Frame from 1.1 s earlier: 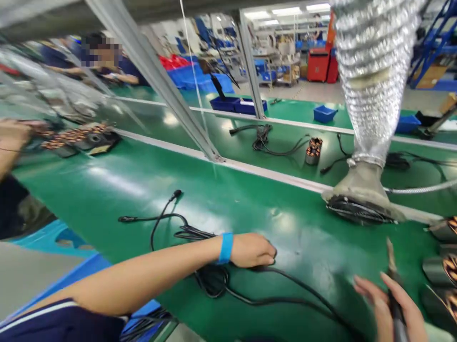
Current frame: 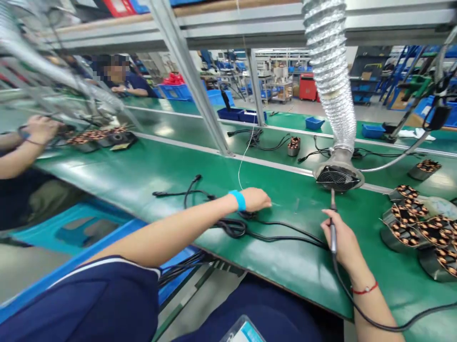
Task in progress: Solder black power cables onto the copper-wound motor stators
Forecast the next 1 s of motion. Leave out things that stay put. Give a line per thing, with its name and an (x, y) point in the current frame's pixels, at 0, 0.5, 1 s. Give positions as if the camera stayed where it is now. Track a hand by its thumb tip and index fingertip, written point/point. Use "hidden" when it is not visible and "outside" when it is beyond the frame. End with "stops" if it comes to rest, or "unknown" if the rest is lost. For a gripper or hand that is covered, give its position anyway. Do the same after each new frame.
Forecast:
soldering iron: (333, 226) (346, 228) (422, 256)
black power cable: (232, 211) (237, 212) (238, 196)
black power cable: (232, 228) (231, 229) (233, 207)
left hand: (270, 206)/(265, 211) (205, 228)/(230, 204) (220, 196)/(226, 188)
right hand: (325, 225)/(322, 214) (334, 220)/(337, 209) (409, 251)/(407, 239)

